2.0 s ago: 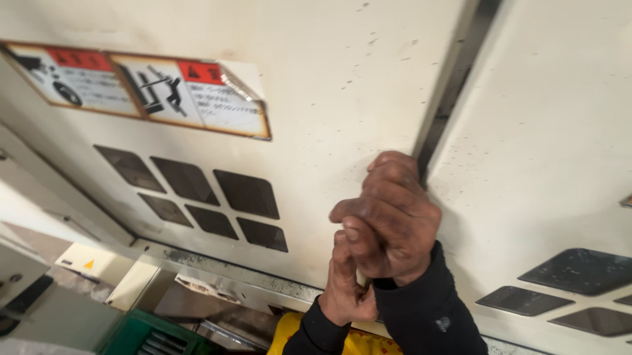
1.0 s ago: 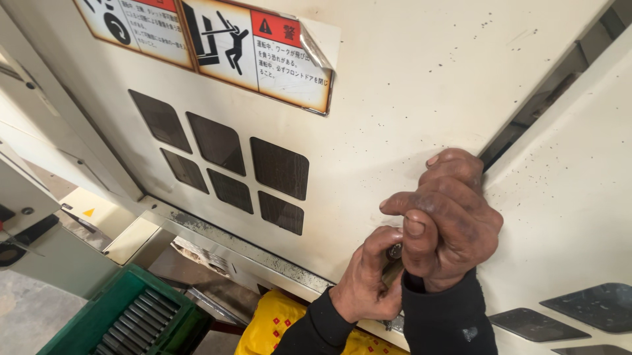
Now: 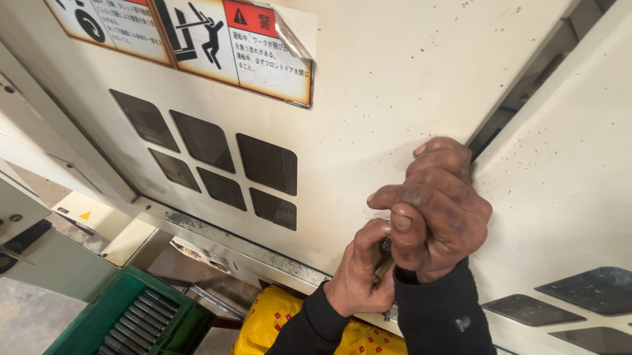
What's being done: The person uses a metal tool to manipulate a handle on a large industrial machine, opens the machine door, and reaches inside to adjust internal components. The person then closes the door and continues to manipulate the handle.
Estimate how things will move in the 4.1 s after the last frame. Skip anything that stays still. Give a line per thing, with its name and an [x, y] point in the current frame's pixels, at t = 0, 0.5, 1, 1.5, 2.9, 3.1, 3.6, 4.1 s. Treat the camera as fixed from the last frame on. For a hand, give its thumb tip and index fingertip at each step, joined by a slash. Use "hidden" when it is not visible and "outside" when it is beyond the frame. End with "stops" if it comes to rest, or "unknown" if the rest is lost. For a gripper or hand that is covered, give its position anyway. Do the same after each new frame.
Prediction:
short metal rod: [384, 253] [382, 256] [378, 262] [376, 264] stops

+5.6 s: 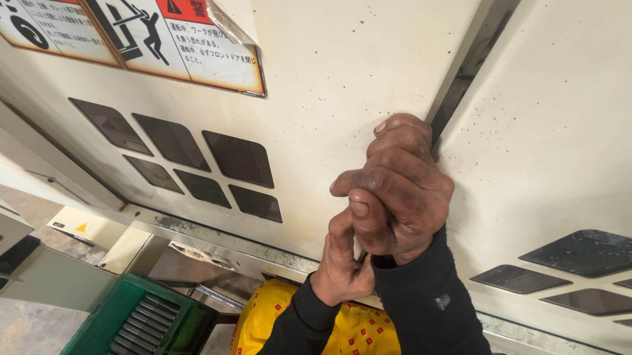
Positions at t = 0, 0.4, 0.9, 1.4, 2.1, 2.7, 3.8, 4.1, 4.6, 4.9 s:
left hand: [373, 252]/[361, 207] [374, 252]/[360, 208] [373, 253]/[361, 211] [377, 249]/[362, 210] [372, 251]/[363, 211] [368, 254]/[359, 212] [363, 253]/[349, 209] [368, 252]/[351, 213] [366, 260]/[346, 211] [359, 266]/[345, 212]
right hand: [351, 189]/[341, 185] [352, 189]/[342, 185] [350, 191]/[343, 186] [347, 193]/[341, 184] [347, 193]/[340, 187] [344, 196]/[339, 186] [342, 198]/[334, 187] [336, 202]/[332, 188] [329, 206]/[333, 194] [324, 207]/[331, 195]

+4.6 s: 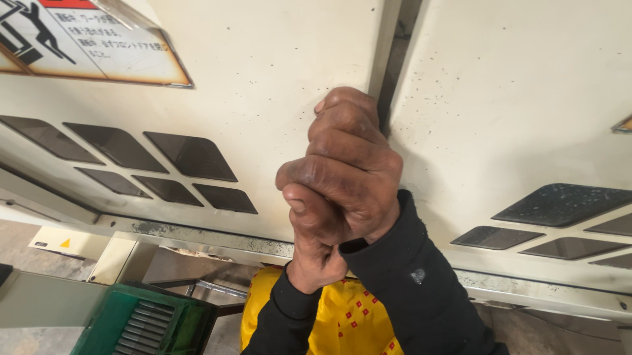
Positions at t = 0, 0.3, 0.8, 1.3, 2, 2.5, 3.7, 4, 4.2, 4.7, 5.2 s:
left hand: [345, 237]/[317, 192] [340, 243]/[316, 193] [334, 239]/[311, 191] [335, 244]/[318, 197] [333, 244]/[322, 202] [331, 247]/[323, 206] [329, 239]/[326, 203] [327, 240]/[317, 197] [329, 236]/[316, 193] [321, 217]/[270, 167] [334, 213]/[319, 183]
right hand: [278, 194]/[286, 180] [273, 197]/[284, 181] [270, 195]/[282, 182] [265, 196]/[279, 184] [265, 197]/[277, 184] [265, 198]/[278, 184] [256, 197]/[271, 185] [255, 195]/[272, 186] [253, 195]/[272, 186] [256, 187]/[271, 180] [280, 253]/[287, 244]

